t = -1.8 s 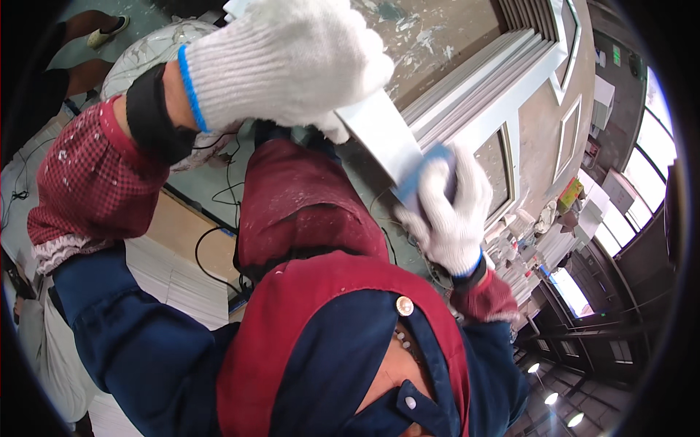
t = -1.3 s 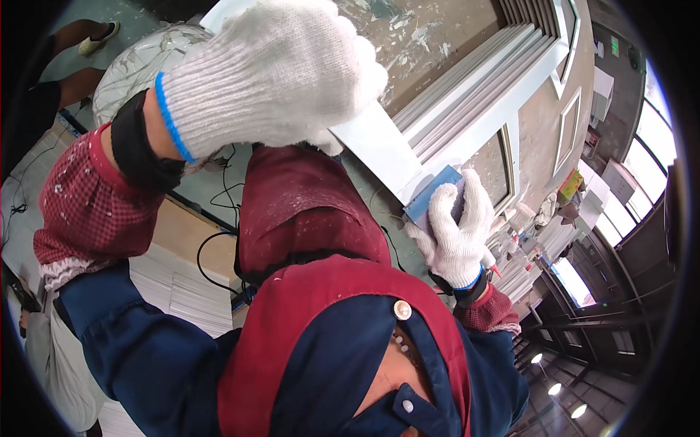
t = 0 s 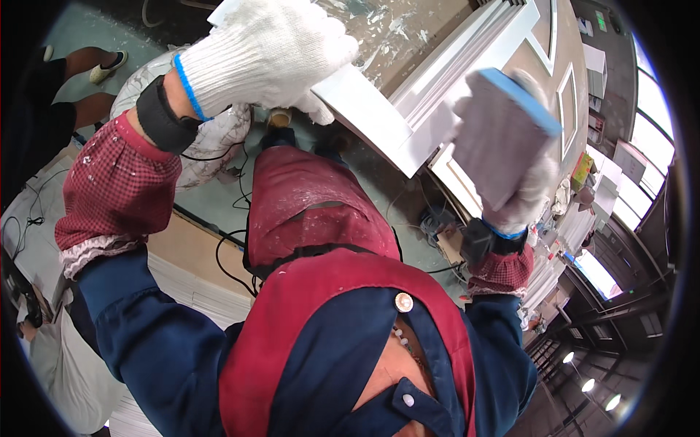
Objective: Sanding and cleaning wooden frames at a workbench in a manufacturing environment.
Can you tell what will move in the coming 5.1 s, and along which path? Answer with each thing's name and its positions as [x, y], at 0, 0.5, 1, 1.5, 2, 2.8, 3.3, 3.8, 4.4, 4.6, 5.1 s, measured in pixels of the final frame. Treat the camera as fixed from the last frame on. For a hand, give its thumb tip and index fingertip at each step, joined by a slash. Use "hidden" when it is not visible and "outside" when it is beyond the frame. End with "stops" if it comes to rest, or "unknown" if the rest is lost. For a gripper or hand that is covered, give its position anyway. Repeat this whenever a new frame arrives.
blue-gray sanding sponge: [503, 137] [409, 139] [379, 97] [309, 44] [270, 16] [434, 94] [396, 134] [498, 189] [500, 211] [504, 215] [509, 225]
plain white wooden frame: [394, 44] [390, 12] [407, 6] [422, 4] outside [388, 15] [378, 24] outside outside stops
white arched frame with brown groove: [457, 175] [457, 175] [457, 175] [457, 175] [457, 175] [457, 175] [457, 175] [457, 175] [457, 175] [457, 175] [492, 184]
left hand: [313, 107]/[333, 53] [284, 60]/outside [280, 76]/outside outside outside outside [284, 9]/outside outside [415, 30]/outside [444, 196]/[463, 173] [438, 201]/[455, 184]
right hand: [547, 158]/[490, 76] [394, 180]/[407, 118] [370, 141]/[364, 63] [318, 100]/[304, 22] [275, 69]/outside [413, 119]/[441, 75] [390, 152]/[415, 101] [487, 188]/[513, 178] [495, 206]/[511, 209] [498, 213]/[516, 214] [457, 220]/[478, 208]

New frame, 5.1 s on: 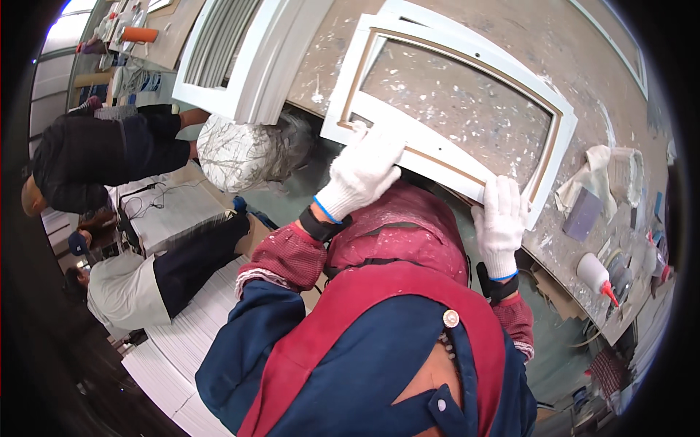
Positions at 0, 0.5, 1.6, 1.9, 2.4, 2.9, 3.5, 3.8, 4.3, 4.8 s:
blue-gray sanding sponge: [583, 214] [583, 214] [583, 214] [583, 214] [583, 214] [583, 214] [583, 214] [583, 214] [583, 214] [595, 202]
white arched frame with brown groove: [454, 118] [435, 120] [596, 174] [476, 124] [460, 120] [457, 127] [452, 125] [454, 124] stops
left hand: [395, 170]/[403, 140] [374, 186]/[382, 168] [378, 169]/[398, 148] [418, 134]/[428, 123] [389, 100]/[392, 99] [382, 155]/[371, 163] [396, 168]/[394, 183] [399, 167]/[400, 180] [391, 133]/[387, 132] [397, 149]/[416, 110]
right hand: [480, 213]/[491, 178] [479, 220]/[475, 199] [526, 281]/[552, 265] [475, 237]/[487, 214] [406, 238]/[420, 202] [461, 246]/[478, 226] [467, 250]/[474, 228] [430, 238]/[438, 213] [544, 223]/[576, 217] [579, 206]/[612, 192]

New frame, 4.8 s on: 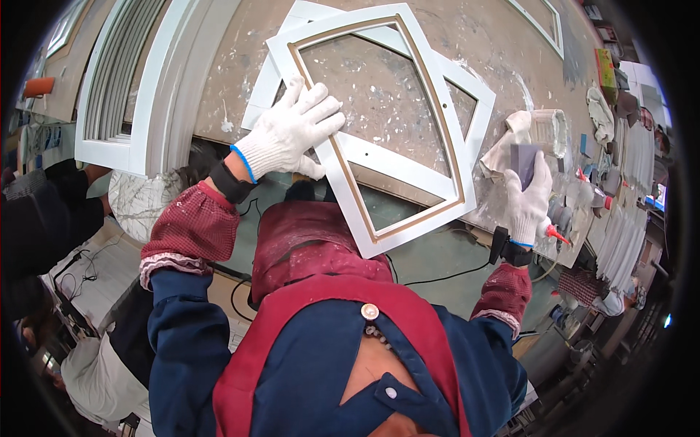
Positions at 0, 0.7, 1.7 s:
blue-gray sanding sponge: [524, 165] [445, 80] [516, 169]
left hand: [322, 163]/[335, 120] [323, 174]/[350, 132] [317, 161]/[332, 123]
right hand: [508, 171]/[538, 152] [439, 94]/[429, 61] [506, 172]/[531, 157]

